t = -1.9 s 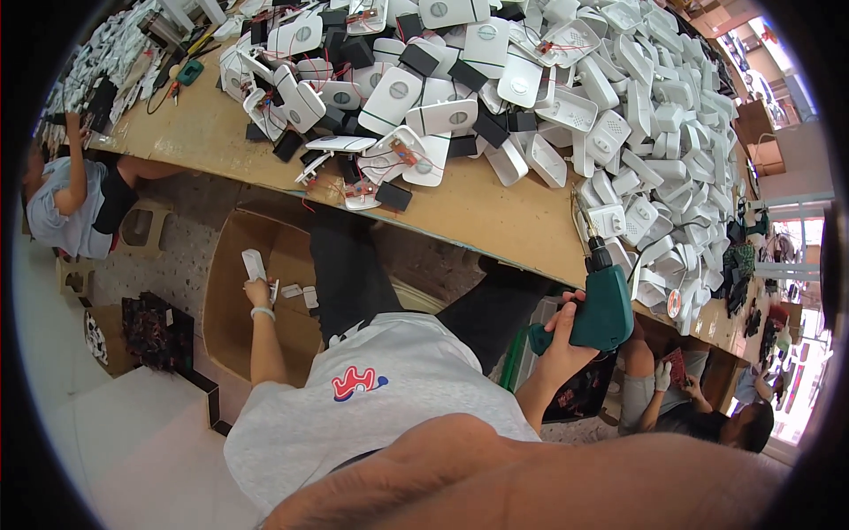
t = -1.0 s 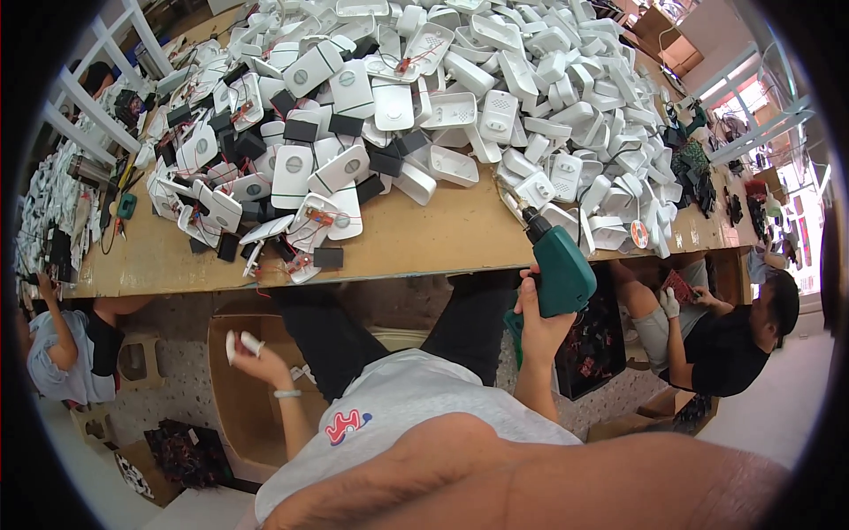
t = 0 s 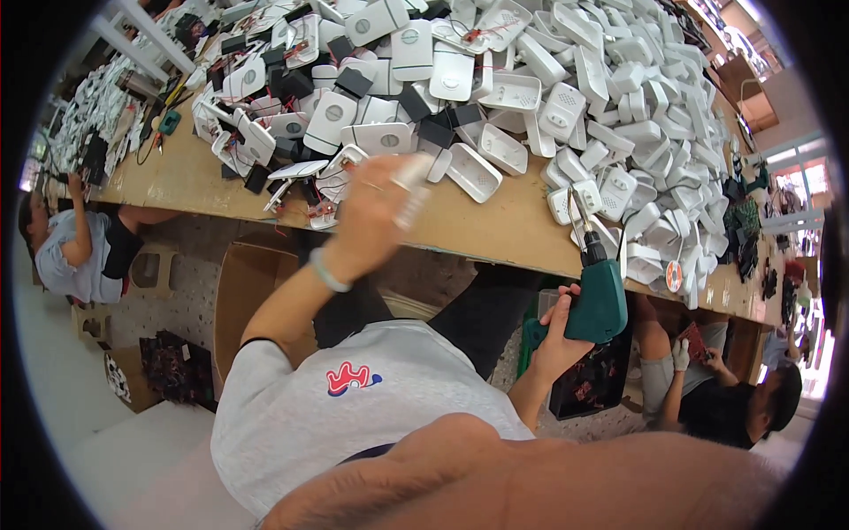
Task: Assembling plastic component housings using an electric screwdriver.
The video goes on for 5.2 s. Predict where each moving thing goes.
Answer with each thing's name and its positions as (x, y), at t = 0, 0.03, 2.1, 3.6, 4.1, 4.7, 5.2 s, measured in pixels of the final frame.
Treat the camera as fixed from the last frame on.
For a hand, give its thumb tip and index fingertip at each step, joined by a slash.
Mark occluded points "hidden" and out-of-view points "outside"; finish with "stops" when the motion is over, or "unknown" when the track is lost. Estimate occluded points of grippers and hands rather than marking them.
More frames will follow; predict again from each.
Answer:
green electric gun tool: (598, 299) (598, 295) (614, 315) (626, 331) (594, 311) (556, 287) (550, 268)
white plastic housing shell: (474, 172) (474, 172) (496, 153) (488, 198) stops
white wired front cover: hidden hidden hidden outside (435, 88) (435, 196) (437, 192)
left hand: (424, 194)/(427, 174) (396, 184)/(397, 162) (491, 195)/(498, 189) outside (473, 208)/(485, 195) (485, 219)/(481, 213) (475, 220)/(477, 213)
right hand: (564, 293)/(575, 282) (565, 292)/(576, 281) (581, 307)/(593, 297) (597, 323)/(606, 313) (565, 310)/(575, 299) (536, 295)/(540, 288) (531, 280)/(538, 273)

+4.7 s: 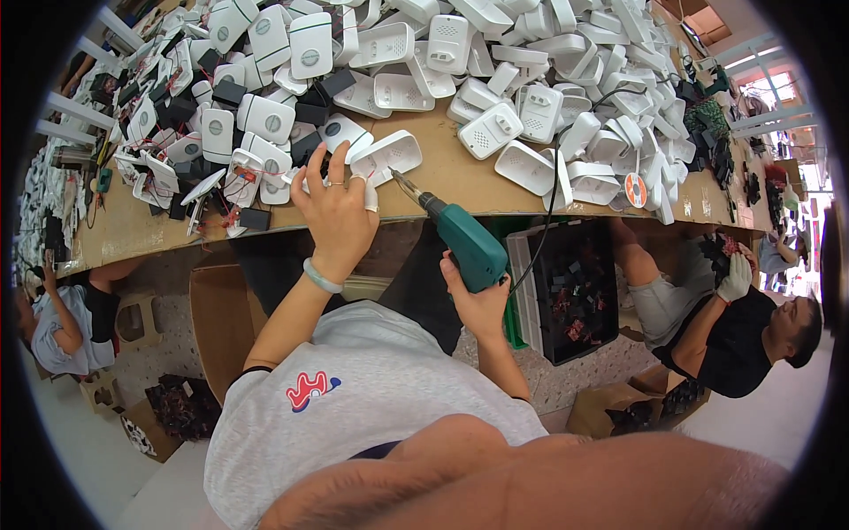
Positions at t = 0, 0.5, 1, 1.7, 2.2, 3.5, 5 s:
green electric gun tool: (471, 245) (460, 225) (448, 216) (447, 212) (452, 215) (489, 236) (452, 214)
left hand: (364, 188)/(357, 182) (359, 191)/(358, 183) (356, 183)/(356, 174) (357, 182)/(356, 174) (356, 183)/(356, 175) (363, 187)/(364, 179) (366, 167)/(364, 160)
right hand: (445, 260)/(451, 251) (439, 244)/(447, 233) (426, 233)/(434, 221) (428, 230)/(437, 218) (431, 235)/(439, 222) (458, 251)/(463, 241) (432, 229)/(442, 220)

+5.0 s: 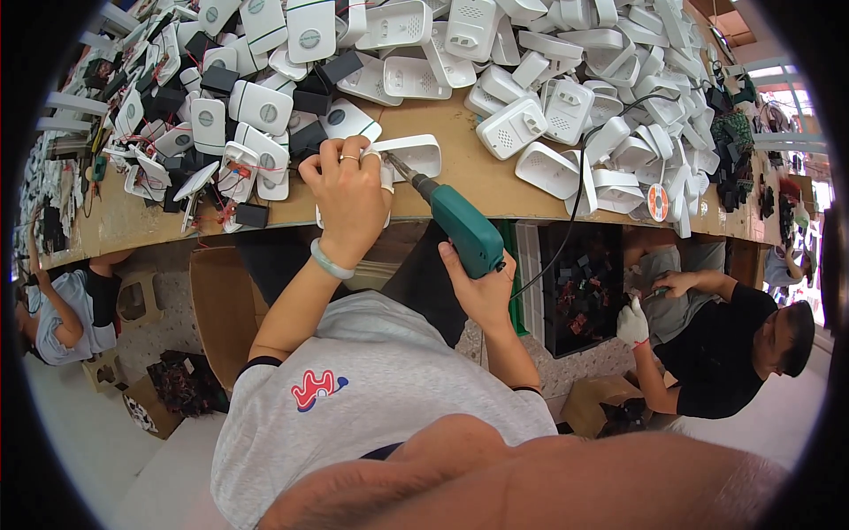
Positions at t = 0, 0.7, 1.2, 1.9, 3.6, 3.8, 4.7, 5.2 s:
green electric gun tool: (467, 231) (476, 236) (472, 229) (471, 229) (550, 278) (561, 296) (477, 298) (597, 304)
white plastic housing shell: (405, 158) (406, 159) (410, 157) (412, 156) (402, 176) (332, 240) hidden hidden
white wired front cover: hidden hidden hidden hidden (382, 225) (317, 306) hidden hidden
left hand: (372, 172)/(369, 165) (372, 174)/(371, 166) (373, 175)/(375, 162) (379, 168)/(374, 161) (370, 188)/(362, 181) (305, 263)/(301, 252) (247, 305)/(245, 307) (387, 137)/(376, 102)
right hand: (445, 247)/(456, 237) (449, 253)/(462, 242) (448, 247)/(461, 234) (449, 245)/(461, 236) (504, 285)/(522, 260) (514, 298)/(535, 275) (413, 291)/(437, 268) (540, 292)/(563, 273)

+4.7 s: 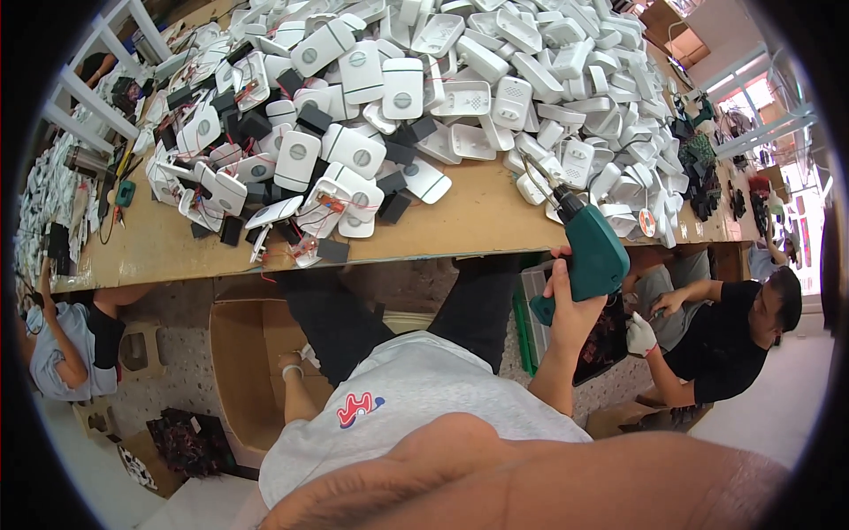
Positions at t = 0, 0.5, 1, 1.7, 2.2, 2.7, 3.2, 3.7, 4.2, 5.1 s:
green electric gun tool: (594, 252) (641, 257) (628, 268) (610, 262) (603, 264) (548, 260) (533, 245) (529, 243) (530, 242) (542, 242)
white plastic housing shell: (472, 142) (476, 140) (475, 199) (471, 198) (471, 198) (483, 190) (477, 190) stops
white wired front cover: (322, 207) (322, 207) (322, 207) (328, 200) (360, 218) (390, 235) (387, 237) stops
left hand: (286, 355)/(283, 358) (490, 178)/(485, 153) (475, 236)/(474, 220) (335, 191)/(339, 180) (457, 181)/(460, 172) (470, 203)/(470, 195) stops
right hand: (557, 257)/(566, 243) (611, 257)/(619, 245) (603, 268)/(609, 255) (580, 267)/(589, 250) (574, 272)/(581, 259) (532, 270)/(537, 265) (521, 253)/(528, 250) (518, 251)/(525, 248) (519, 251)/(526, 250) (534, 249)/(539, 247)

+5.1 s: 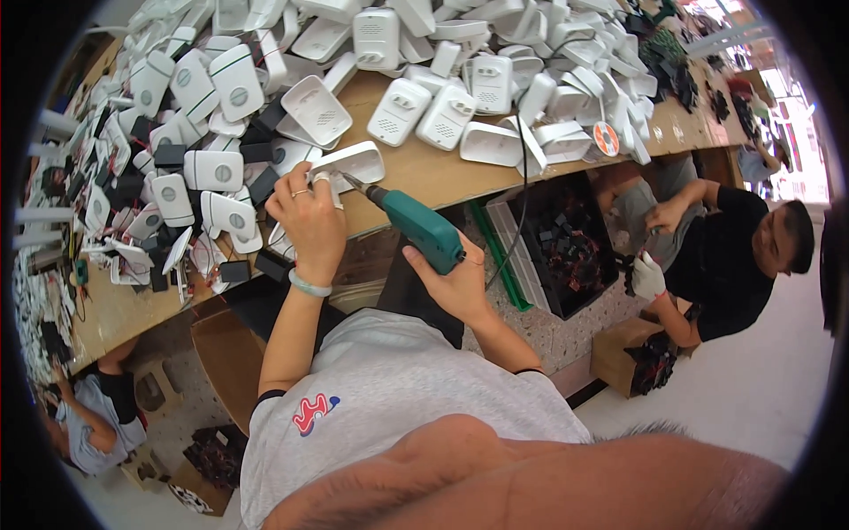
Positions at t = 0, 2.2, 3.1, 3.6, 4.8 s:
green electric gun tool: (424, 232) (542, 238) (548, 259) (444, 267) (413, 226)
white wired front cover: (283, 240) hidden (325, 226) hidden (276, 244)
left hand: (324, 196)/(323, 187) (351, 232)/(340, 216) (322, 240)/(315, 221) (311, 216)/(303, 205) (319, 194)/(315, 181)
right hand: (411, 246)/(424, 237) (516, 257)/(516, 238) (504, 273)/(514, 247) (421, 288)/(432, 277) (394, 245)/(405, 231)

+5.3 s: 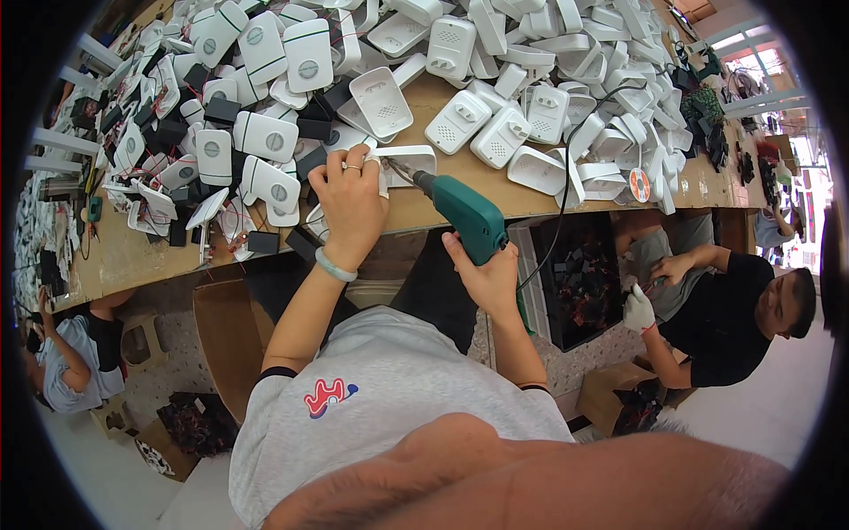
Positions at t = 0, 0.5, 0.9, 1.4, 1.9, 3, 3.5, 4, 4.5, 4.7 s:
green electric gun tool: (470, 219) (479, 229) (499, 244) (573, 254) (519, 261) (602, 266) (596, 266) (603, 265) (591, 274) (598, 285)
white plastic housing shell: (403, 166) (403, 165) (403, 165) (384, 240) (243, 331) hidden hidden hidden hidden hidden
white plastic housing shell: (381, 102) (381, 102) (381, 102) (381, 102) (381, 102) (427, 154) (411, 190) stops
white wired front cover: (318, 221) (318, 220) (319, 220) (359, 283) (268, 346) hidden hidden hidden hidden hidden
white wired front cover: (308, 56) (308, 56) (308, 56) (308, 56) (308, 56) (308, 56) (335, 38) (304, 39) (284, 57) (284, 44)
right hand: (449, 234)/(456, 234) (454, 248)/(462, 235) (470, 261)/(477, 247) (528, 265)/(541, 246) (474, 272)/(489, 247) (559, 267)/(572, 249) (554, 270)/(562, 256) (562, 266)/(571, 252) (549, 278)/(561, 261) (554, 282)/(565, 267)

